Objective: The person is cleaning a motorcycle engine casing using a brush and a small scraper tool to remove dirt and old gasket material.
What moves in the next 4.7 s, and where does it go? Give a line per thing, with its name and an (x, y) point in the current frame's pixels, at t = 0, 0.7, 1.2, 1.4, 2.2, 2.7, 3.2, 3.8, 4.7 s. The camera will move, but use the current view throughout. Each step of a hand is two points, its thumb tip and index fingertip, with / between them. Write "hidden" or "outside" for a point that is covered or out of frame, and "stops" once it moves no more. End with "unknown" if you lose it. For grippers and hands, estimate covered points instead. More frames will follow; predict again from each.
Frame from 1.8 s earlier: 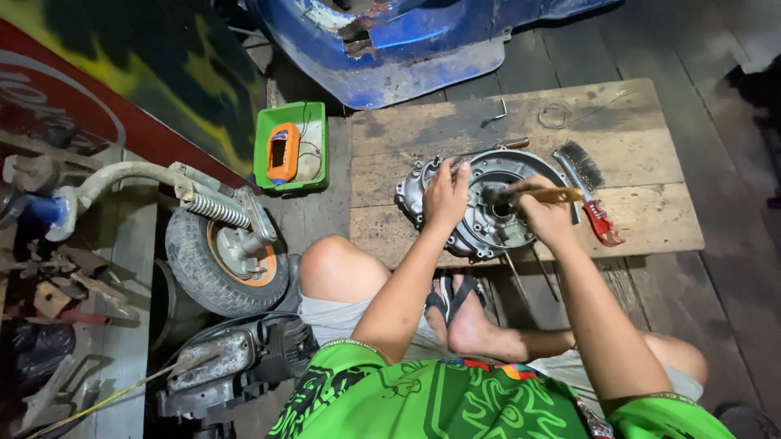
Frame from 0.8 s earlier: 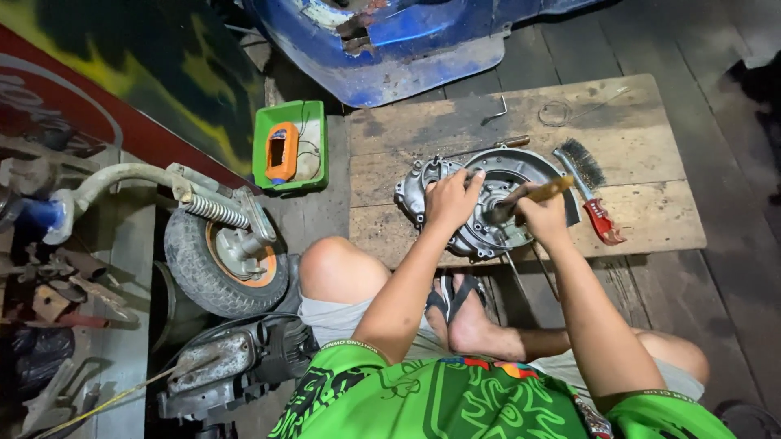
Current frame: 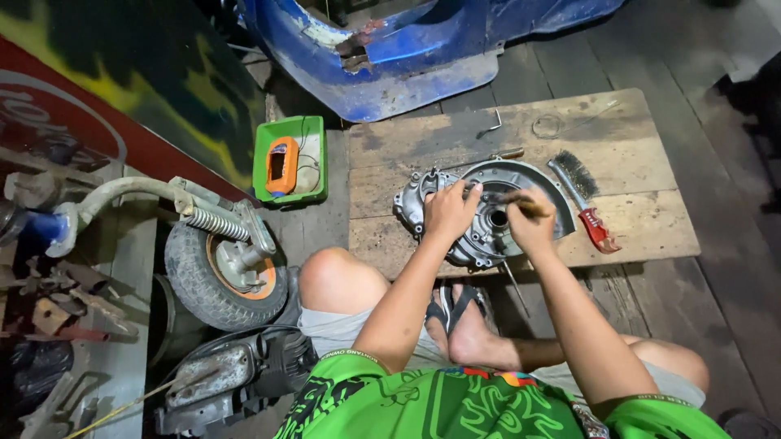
wooden-handled paintbrush: (522, 202) (530, 212) (539, 214) (535, 193) (525, 205) (516, 209) (526, 195) (533, 183) (520, 194)
left hand: (479, 187)/(467, 193) (480, 188)/(467, 193) (480, 188)/(470, 191) (472, 180)/(458, 175) (456, 177)/(445, 171) (457, 175)/(446, 169) (456, 176)/(445, 171) (459, 174)/(447, 170) (462, 175)/(449, 170)
right hand: (511, 206)/(502, 202) (522, 212)/(514, 212) (525, 221)/(514, 218) (522, 196)/(515, 189) (509, 209)/(506, 204) (512, 209)/(514, 204) (511, 192)/(510, 188) (513, 184)/(509, 178) (497, 190)/(498, 184)

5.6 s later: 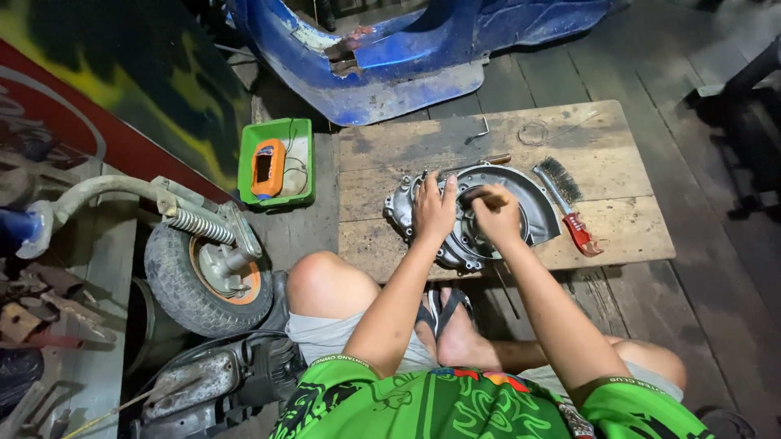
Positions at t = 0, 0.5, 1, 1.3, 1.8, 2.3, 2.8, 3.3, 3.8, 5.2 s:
wooden-handled paintbrush: (483, 198) (484, 200) (485, 205) (492, 205) (491, 205) (500, 204) (496, 207) (497, 207) (498, 206) (490, 208)
right hand: (476, 203)/(468, 199) (472, 202)/(471, 202) (477, 207)/(477, 212) (481, 206)/(480, 211) (477, 209)/(478, 208) (490, 208)/(487, 210) (482, 208)/(481, 208) (480, 213)/(481, 212) (485, 212)/(485, 213) (472, 221)/(470, 218)

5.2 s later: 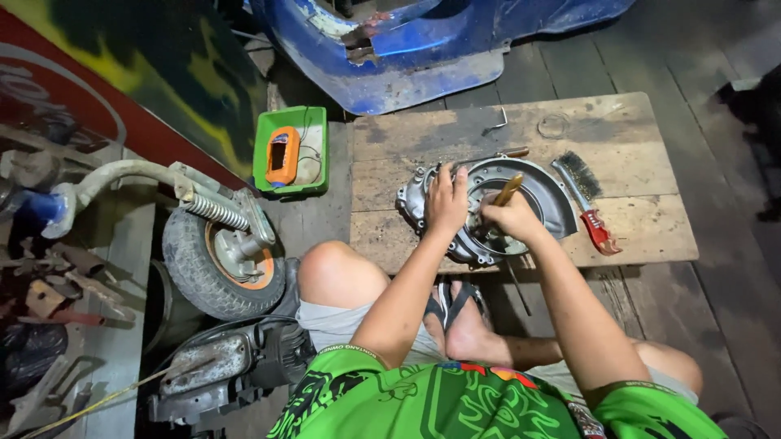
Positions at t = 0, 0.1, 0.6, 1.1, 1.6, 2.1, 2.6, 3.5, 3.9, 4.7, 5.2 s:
wooden-handled paintbrush: (502, 200) (504, 203) (511, 210) (517, 210) (513, 217) (512, 216) (522, 211) (512, 208) (531, 206) (513, 213) (538, 210)
right hand: (483, 213)/(481, 211) (489, 208)/(486, 208) (492, 221)/(489, 224) (498, 220)/(497, 222) (499, 223)/(494, 227) (492, 218)/(489, 219) (506, 207)/(504, 206) (498, 211)/(497, 214) (515, 198)/(509, 200) (500, 207)/(501, 208) (522, 213)/(525, 217)

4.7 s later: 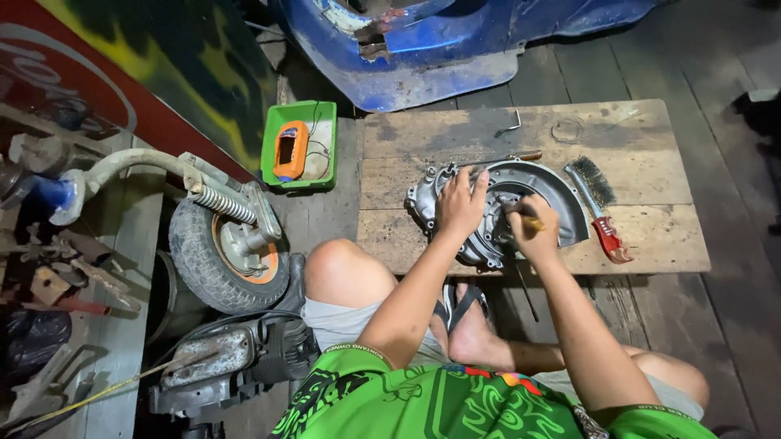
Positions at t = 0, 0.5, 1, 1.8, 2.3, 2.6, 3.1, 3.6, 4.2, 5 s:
wooden-handled paintbrush: (524, 218) (549, 216) (549, 214) (545, 215) (546, 210) (536, 215) (535, 208) (506, 191) (486, 157) (473, 154)
red-handled wire brush: (597, 210) (597, 210) (597, 210) (597, 210) (597, 210) (597, 210) (597, 210) (597, 210) (591, 206) (507, 224)
left hand: (485, 175)/(473, 171) (485, 176)/(473, 171) (484, 176)/(472, 171) (484, 176)/(472, 171) (485, 177)/(472, 172) (484, 177)/(472, 172) (482, 187)/(475, 172) (493, 217)/(504, 182) (484, 191)/(477, 170) (477, 181)/(464, 172)
right hand: (511, 212)/(512, 213) (533, 219)/(536, 223) (535, 208)/(530, 207) (529, 208)/(525, 209) (531, 193)/(529, 201) (527, 198)/(524, 209) (519, 196)/(522, 212) (493, 220)/(506, 188) (594, 230)/(610, 222) (516, 252)/(510, 225)

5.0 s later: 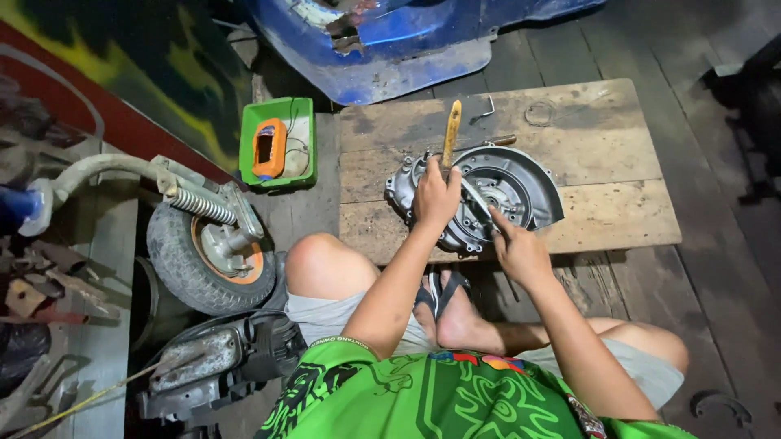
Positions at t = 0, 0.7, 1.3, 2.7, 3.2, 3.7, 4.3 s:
red-handled wire brush: (487, 210) (495, 227) (497, 221) (491, 207) (499, 222) stops
right hand: (498, 237)/(490, 210) (503, 245)/(496, 224) (506, 240)/(502, 226) (500, 230)/(498, 214) (511, 244)/(506, 231) (503, 235)/(500, 220) (506, 235)/(503, 218)

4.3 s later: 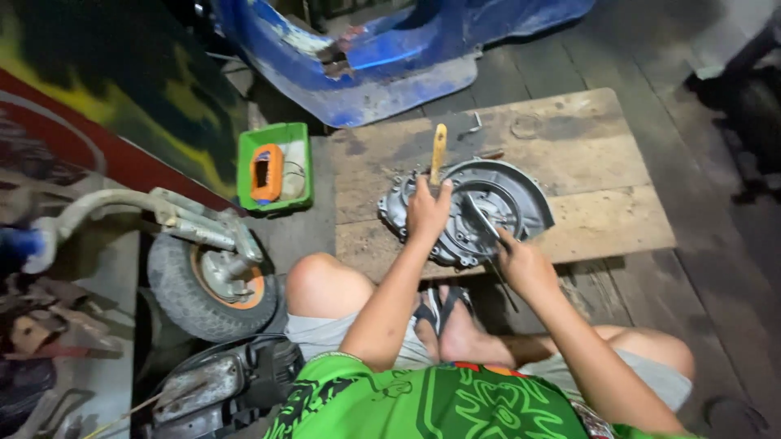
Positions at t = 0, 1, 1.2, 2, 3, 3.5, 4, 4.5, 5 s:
right hand: (503, 250)/(499, 233) (494, 239)/(494, 224) (508, 256)/(507, 241) (493, 241)/(490, 231) (504, 252)/(501, 239) (493, 237)/(491, 225) (504, 256)/(500, 239) (488, 242)/(488, 229) (489, 237)/(488, 225)

